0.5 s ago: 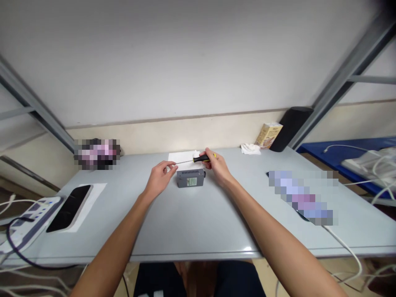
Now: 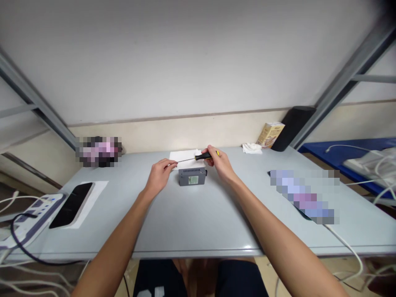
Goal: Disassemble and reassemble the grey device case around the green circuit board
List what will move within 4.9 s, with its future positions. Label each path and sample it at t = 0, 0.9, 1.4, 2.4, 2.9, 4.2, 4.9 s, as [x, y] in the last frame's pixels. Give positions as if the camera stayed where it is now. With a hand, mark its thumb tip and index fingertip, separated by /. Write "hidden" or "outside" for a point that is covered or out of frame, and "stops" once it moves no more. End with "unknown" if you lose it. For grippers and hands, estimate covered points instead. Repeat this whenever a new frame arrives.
black and yellow screwdriver: [200, 157] [226, 149] [224, 151] [215, 153] [220, 150] [195, 157] [194, 156]
grey case cover with red lettering: [192, 171] [195, 170] [198, 171] [200, 172] [199, 172] [192, 171] [192, 171]
left hand: [176, 164]/[178, 167] [194, 173]/[197, 165] [196, 174]/[201, 171] [199, 174]/[204, 172] [197, 175]/[202, 174] [174, 165]/[176, 167] [173, 162]/[174, 163]
right hand: [207, 145]/[203, 155] [237, 132]/[231, 141] [230, 135]/[228, 141] [215, 140]/[214, 142] [227, 133]/[225, 139] [204, 150]/[201, 152] [204, 150]/[200, 152]

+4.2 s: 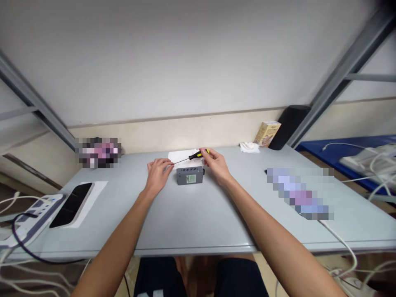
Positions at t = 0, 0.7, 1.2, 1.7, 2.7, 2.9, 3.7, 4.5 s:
black and yellow screwdriver: [193, 156] [192, 155] [194, 152] [204, 152] [212, 148] [213, 150] [209, 153] [191, 158]
grey case cover with red lettering: [190, 170] [190, 170] [190, 170] [190, 170] [191, 170] [192, 186] [196, 187] [192, 176]
left hand: [173, 165]/[174, 166] [171, 161]/[173, 162] [172, 157]/[172, 157] [179, 167]/[183, 165] [184, 174]/[185, 169] [185, 171]/[185, 170] [188, 190]/[191, 174] [168, 163]/[171, 163]
right hand: [202, 149]/[199, 151] [202, 149]/[198, 151] [205, 145]/[201, 146] [213, 139]/[208, 144] [225, 136]/[219, 143] [223, 138]/[218, 146] [218, 140]/[214, 148] [198, 152]/[196, 153]

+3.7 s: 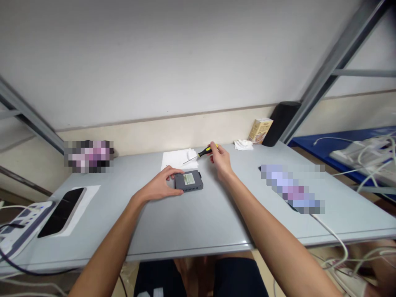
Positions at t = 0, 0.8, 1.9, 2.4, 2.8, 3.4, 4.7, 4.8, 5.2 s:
black and yellow screwdriver: [203, 153] [185, 158] [187, 155] [198, 152] [197, 153] [198, 150] [218, 146] [218, 147] [217, 150]
grey case cover with red lettering: [190, 187] [186, 177] [186, 177] [186, 177] [186, 177] [186, 177] [190, 177] stops
left hand: [182, 192]/[185, 175] [162, 165]/[165, 165] [166, 166]/[168, 165] [167, 161]/[172, 159] [175, 167]/[179, 167] [172, 166]/[177, 166] [190, 170]/[192, 165] [194, 172]/[193, 168] [193, 176]/[191, 172]
right hand: [211, 140]/[207, 148] [191, 152]/[189, 153] [196, 148]/[192, 150] [209, 137]/[203, 144] [207, 139]/[201, 146] [209, 139]/[203, 144] [231, 136]/[226, 140] [231, 136]/[228, 140] [228, 138]/[225, 142]

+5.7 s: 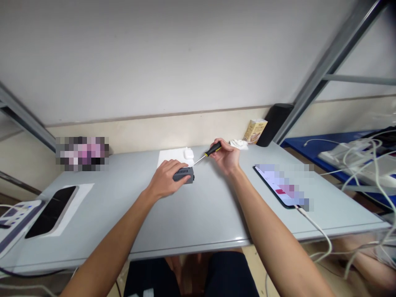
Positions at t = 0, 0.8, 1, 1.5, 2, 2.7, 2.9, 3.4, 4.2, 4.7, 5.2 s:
black and yellow screwdriver: [210, 150] [205, 151] [204, 153] [203, 156] [203, 156] [215, 155] [212, 164] [202, 170] [199, 174] [195, 169] [190, 158]
left hand: [188, 175]/[188, 169] [179, 168]/[184, 163] [165, 156]/[171, 159] [158, 162]/[156, 169] [172, 168]/[175, 170] [175, 168]/[174, 175] [175, 168]/[173, 176] [174, 171]/[175, 170] [170, 191]/[169, 181] [167, 189]/[171, 181] [164, 163]/[167, 156]
right hand: [220, 142]/[217, 144] [214, 142]/[213, 145] [212, 144]/[210, 147] [210, 147]/[209, 149] [210, 145]/[208, 150] [226, 138]/[221, 147] [217, 141]/[213, 155] [207, 155]/[204, 169] [202, 160]/[201, 174] [202, 149]/[198, 163] [199, 146]/[194, 151]

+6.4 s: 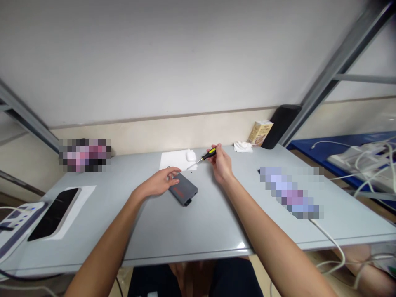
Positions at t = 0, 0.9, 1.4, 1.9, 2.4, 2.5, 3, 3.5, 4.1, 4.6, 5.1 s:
black and yellow screwdriver: [205, 156] [207, 157] [208, 157] [197, 156] [195, 156] [195, 154] [198, 153] [208, 168] [208, 167] [209, 169] [208, 162]
grey case cover with red lettering: [183, 189] [174, 191] [181, 192] [182, 194] [182, 194] [182, 194] [182, 194] [182, 194] [194, 181] [204, 181] [214, 181]
left hand: [180, 180]/[181, 175] [181, 176]/[185, 177] [181, 177]/[173, 183] [177, 172]/[177, 169] [170, 166]/[171, 167] [165, 165]/[166, 166] [162, 163]/[165, 164] [175, 208]/[188, 181] [191, 190]/[191, 169] [178, 182]/[183, 170] [178, 181]/[183, 172]
right hand: [218, 141]/[211, 147] [217, 141]/[211, 149] [220, 141]/[215, 149] [209, 145]/[204, 149] [208, 146]/[203, 148] [209, 146]/[204, 148] [212, 143]/[207, 148] [209, 146]/[206, 157] [207, 144]/[205, 156] [201, 149]/[203, 160] [215, 140]/[210, 152]

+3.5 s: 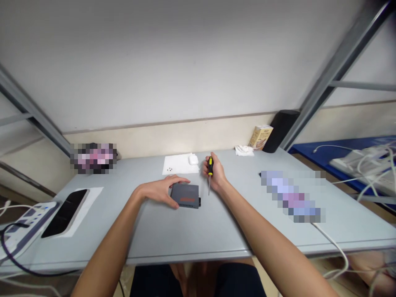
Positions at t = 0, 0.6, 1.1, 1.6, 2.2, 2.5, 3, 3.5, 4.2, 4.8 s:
black and yellow screwdriver: [210, 171] [210, 170] [211, 171] [210, 165] [200, 166] [204, 165] [207, 165] [202, 162] [208, 158] [192, 167]
grey case cover with red lettering: [185, 196] [196, 183] [206, 182] [215, 182] stops
left hand: [178, 208]/[191, 183] [194, 191]/[194, 171] [181, 184]/[186, 172] [181, 183]/[186, 175] [177, 178]/[184, 174] [178, 179]/[184, 177] [178, 182]/[184, 180] [187, 177]/[188, 178] [184, 164]/[185, 167] [179, 175]/[177, 185]
right hand: [211, 149]/[209, 160] [209, 148]/[207, 159] [203, 152]/[205, 163] [217, 144]/[212, 155] [204, 155]/[200, 160] [211, 152]/[207, 158] [213, 150]/[210, 157] [214, 149]/[209, 153] [220, 142]/[212, 152] [198, 153]/[194, 161]

